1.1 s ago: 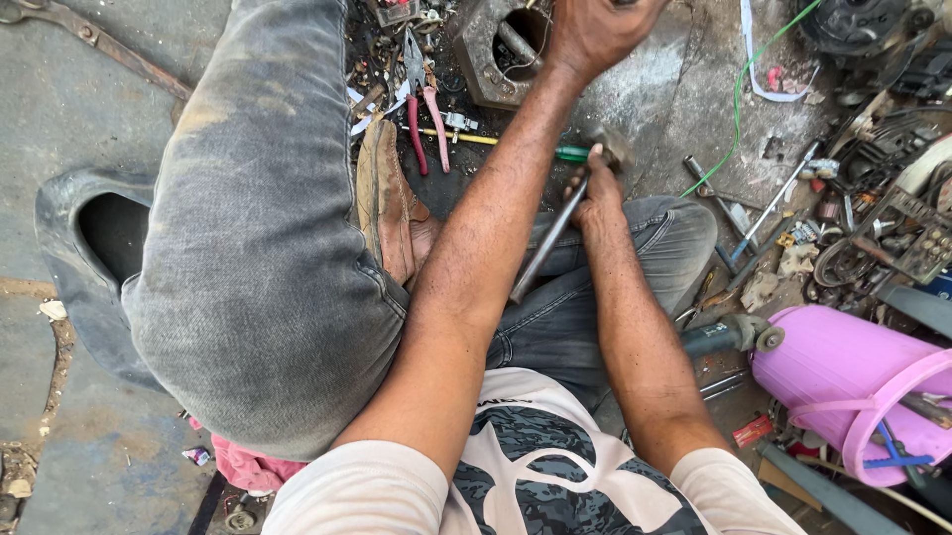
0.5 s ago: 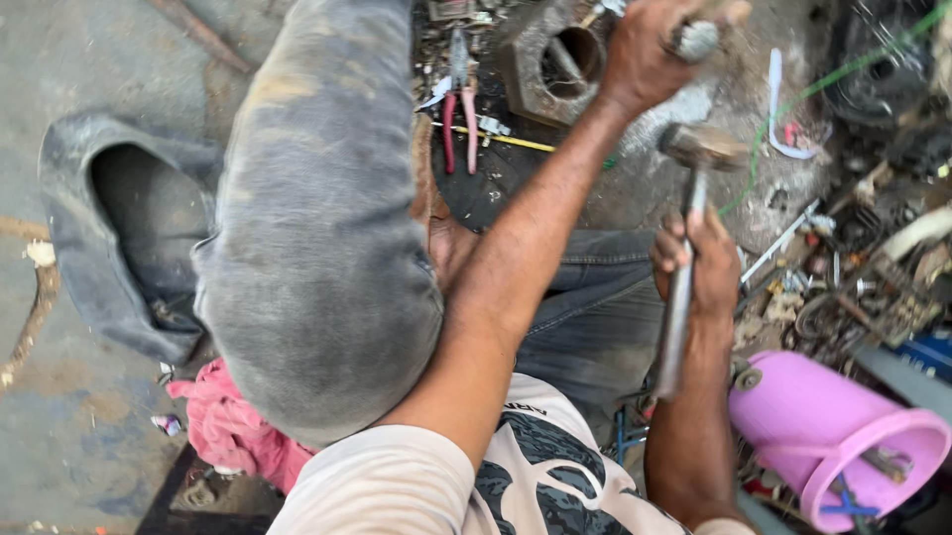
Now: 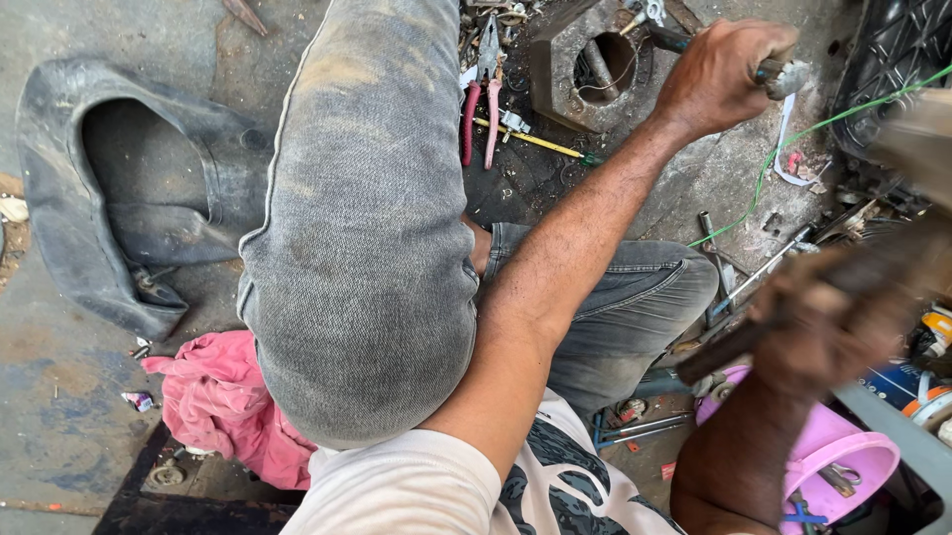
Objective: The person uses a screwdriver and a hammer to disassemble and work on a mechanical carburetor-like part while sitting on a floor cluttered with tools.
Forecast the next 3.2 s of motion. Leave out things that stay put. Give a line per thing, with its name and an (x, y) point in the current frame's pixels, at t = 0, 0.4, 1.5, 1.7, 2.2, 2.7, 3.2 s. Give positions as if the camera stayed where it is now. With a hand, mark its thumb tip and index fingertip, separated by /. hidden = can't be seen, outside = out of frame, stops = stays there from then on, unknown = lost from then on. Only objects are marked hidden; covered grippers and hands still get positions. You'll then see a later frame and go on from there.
metal-handled hammer: (848, 267) (807, 173) (621, 253) (632, 204) (607, 182) (611, 155) (611, 155)
steel chisel with mushroomed head: (736, 62) (734, 50) (679, 172) (674, 94) (621, 62) (628, 46) (635, 51)
left hand: (802, 65)/(763, 70) (785, 69)/(792, 35) (722, 179)/(719, 167) (688, 103)/(676, 87) (638, 60)/(605, 35) (643, 57)/(602, 12) (651, 67)/(611, 17)
right hand: (833, 302)/(868, 256) (798, 225)/(838, 183) (639, 214)/(635, 209) (607, 208)/(624, 195) (593, 184)/(623, 170) outside outside/(655, 4)

